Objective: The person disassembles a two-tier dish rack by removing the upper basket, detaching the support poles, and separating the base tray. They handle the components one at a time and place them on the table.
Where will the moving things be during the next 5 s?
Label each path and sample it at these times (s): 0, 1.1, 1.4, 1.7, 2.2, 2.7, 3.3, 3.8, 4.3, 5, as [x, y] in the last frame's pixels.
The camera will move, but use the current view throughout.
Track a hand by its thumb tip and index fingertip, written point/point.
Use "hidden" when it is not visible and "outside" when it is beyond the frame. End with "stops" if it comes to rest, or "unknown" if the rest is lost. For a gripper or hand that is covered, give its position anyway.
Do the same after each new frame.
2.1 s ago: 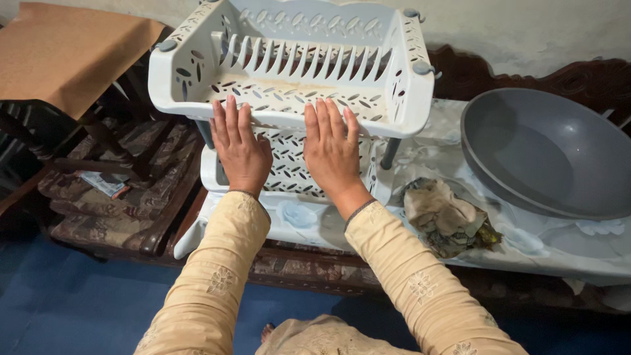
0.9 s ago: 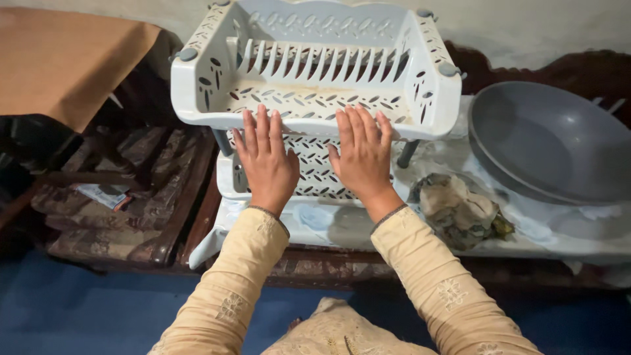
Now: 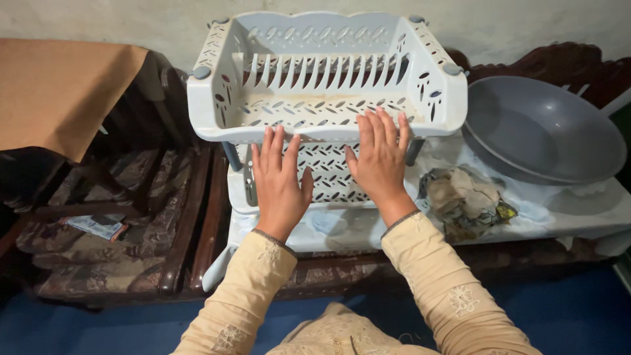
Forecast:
white dish rack basket with plate slots: [325, 81] [323, 82] [322, 87] [325, 93] [330, 96] [320, 93] [315, 92] [314, 93] [315, 88] [308, 88]
white dish rack base tray with grey poles: [320, 176] [334, 174] [332, 177] [329, 182] [330, 186] [323, 187] [313, 183] [309, 186] [318, 181] [312, 176]
left hand: [306, 168]/[297, 136] [326, 129]/[315, 130] [320, 132]/[311, 133] [288, 133]/[288, 130] [285, 130]/[285, 134] [265, 150]/[267, 151] [337, 209]/[329, 210] [314, 218]/[311, 211] [273, 198]/[280, 194] [281, 223]/[284, 227]
right hand: [349, 149]/[360, 118] [450, 84]/[458, 64] [448, 95]/[460, 74] [445, 130]/[461, 100] [442, 130]/[457, 104] [482, 97]/[480, 94] [412, 123]/[402, 125] [395, 172]/[396, 167] [370, 193]/[372, 188] [381, 182]/[373, 187]

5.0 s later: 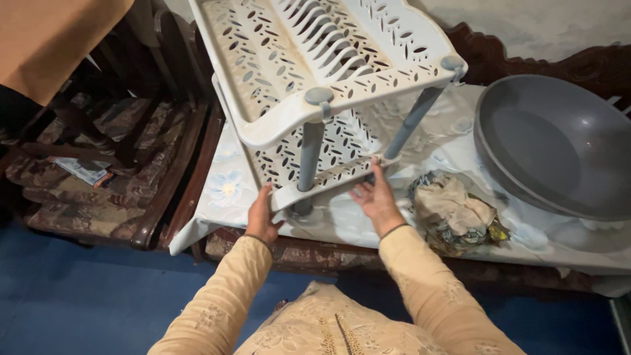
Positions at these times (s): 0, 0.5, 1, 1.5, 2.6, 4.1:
white dish rack basket with plate slots: [315, 54] [322, 49] [313, 51] [307, 51] [311, 48] [345, 55]
white dish rack base tray with grey poles: [308, 148] [311, 146] [307, 151] [300, 151] [301, 142] [329, 159]
left hand: [267, 188]/[271, 193] [269, 191]/[273, 189] [236, 178]/[245, 175] [229, 195]/[247, 198] [309, 166]/[309, 167] [259, 131]/[262, 146]
right hand: [376, 165]/[370, 170] [363, 165]/[354, 162] [335, 194]/[335, 192] [417, 173]/[413, 189] [357, 165]/[347, 164] [436, 140]/[430, 145]

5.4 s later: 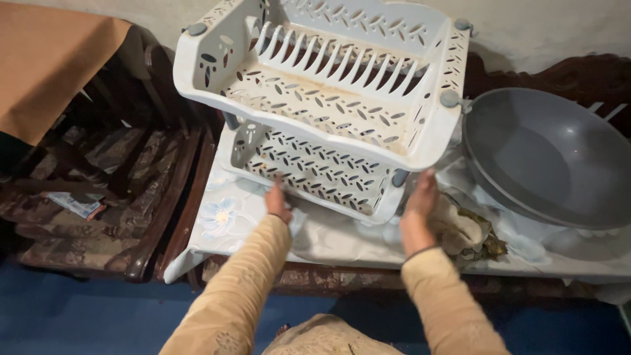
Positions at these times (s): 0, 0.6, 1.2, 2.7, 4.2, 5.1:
white dish rack basket with plate slots: [323, 77] [322, 68] [328, 64] [274, 46] [273, 42] [266, 35]
white dish rack base tray with grey poles: [315, 173] [313, 156] [318, 156] [265, 134] stops
left hand: [278, 173]/[281, 179] [275, 172]/[279, 171] [246, 169]/[214, 173] [218, 73]/[223, 64] [232, 88]/[230, 78] [218, 91]/[179, 48]
right hand: [429, 171]/[426, 167] [375, 161]/[412, 146] [344, 188]/[356, 174] [182, 104]/[186, 68] [185, 84]/[173, 45] [209, 120]/[194, 72]

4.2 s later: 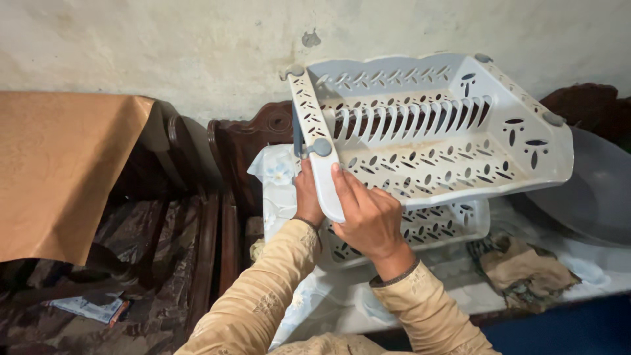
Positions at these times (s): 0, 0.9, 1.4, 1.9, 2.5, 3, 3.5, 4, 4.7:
white dish rack basket with plate slots: [424, 133] [424, 129] [413, 134] [404, 136] [414, 140] [399, 140] [397, 150] [428, 137] [496, 135]
white dish rack base tray with grey poles: [414, 222] [414, 222] [414, 222] [421, 224] [431, 232] [408, 229] [413, 233] [453, 221] [492, 218]
left hand: [330, 171]/[324, 161] [328, 180]/[294, 145] [377, 226]/[350, 201] [437, 212]/[401, 189] [402, 207]/[382, 195] [495, 191]/[477, 170] [492, 181]/[480, 166] [485, 172]/[485, 162] [535, 180]/[554, 182]
right hand: [339, 188]/[338, 155] [356, 218]/[361, 178] [476, 182]/[512, 151] [545, 152]/[542, 134] [519, 167]/[514, 149] [530, 160]/[524, 150] [523, 161]/[512, 153] [552, 171]/[562, 138] [626, 250]/[574, 192]

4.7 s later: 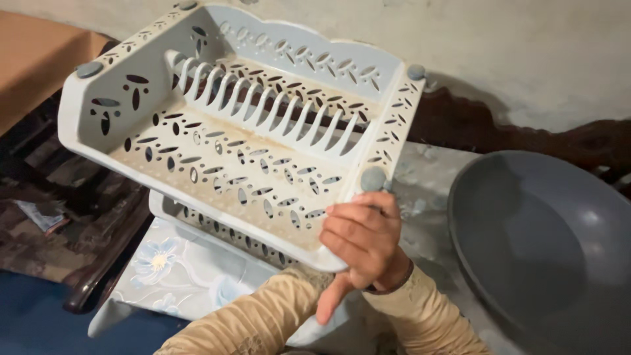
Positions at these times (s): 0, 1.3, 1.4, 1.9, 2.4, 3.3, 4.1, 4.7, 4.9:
white dish rack basket with plate slots: [246, 133] [248, 128] [248, 129] [247, 129] [267, 144] [252, 142] [256, 141] [255, 135] [254, 134]
white dish rack base tray with grey poles: [237, 232] [234, 230] [237, 233] [234, 237] [248, 258] [277, 268] [288, 256] [286, 252] [284, 251]
left hand: [346, 208]/[346, 214] [337, 260]/[319, 230] [338, 257]/[318, 229] [232, 234]/[242, 205] [219, 220]/[222, 201] [368, 283]/[360, 266] [394, 212]/[386, 194] [395, 201]/[380, 179] [387, 216]/[367, 194]
right hand: [313, 320]/[326, 231] [461, 175]/[477, 158] [449, 140]/[462, 126] [426, 70]/[394, 76] [439, 107]/[417, 100] [410, 194]/[406, 173] [392, 187]/[409, 167] [463, 155]/[448, 155] [458, 161]/[446, 157]

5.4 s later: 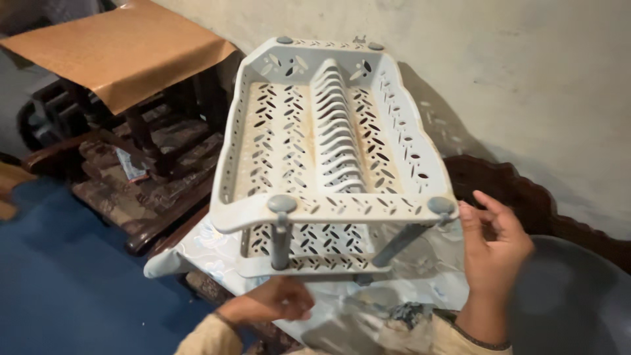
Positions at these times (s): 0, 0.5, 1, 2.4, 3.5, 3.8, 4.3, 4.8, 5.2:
white dish rack basket with plate slots: [327, 138] [271, 145] [260, 141] [319, 149] [324, 148] [330, 138] [325, 134] [300, 103] [299, 106]
white dish rack base tray with grey poles: [311, 242] [227, 232] [186, 195] [240, 190] [272, 195] [276, 192] [275, 182] [283, 179] [288, 184]
left hand: [308, 318]/[308, 309] [216, 150]/[219, 141] [237, 30]/[236, 32] [223, 132]/[224, 142] [281, 123]/[282, 118] [284, 126]/[283, 119] [285, 129]/[286, 113] [284, 128]/[277, 122] [281, 132]/[277, 123]
right hand: [465, 208]/[477, 195] [325, 207]/[359, 190] [220, 245]/[283, 238] [381, 115]/[392, 85] [262, 106]/[271, 108] [268, 109]/[275, 110] [275, 109]/[283, 111] [272, 86]/[285, 85] [275, 86]/[279, 85]

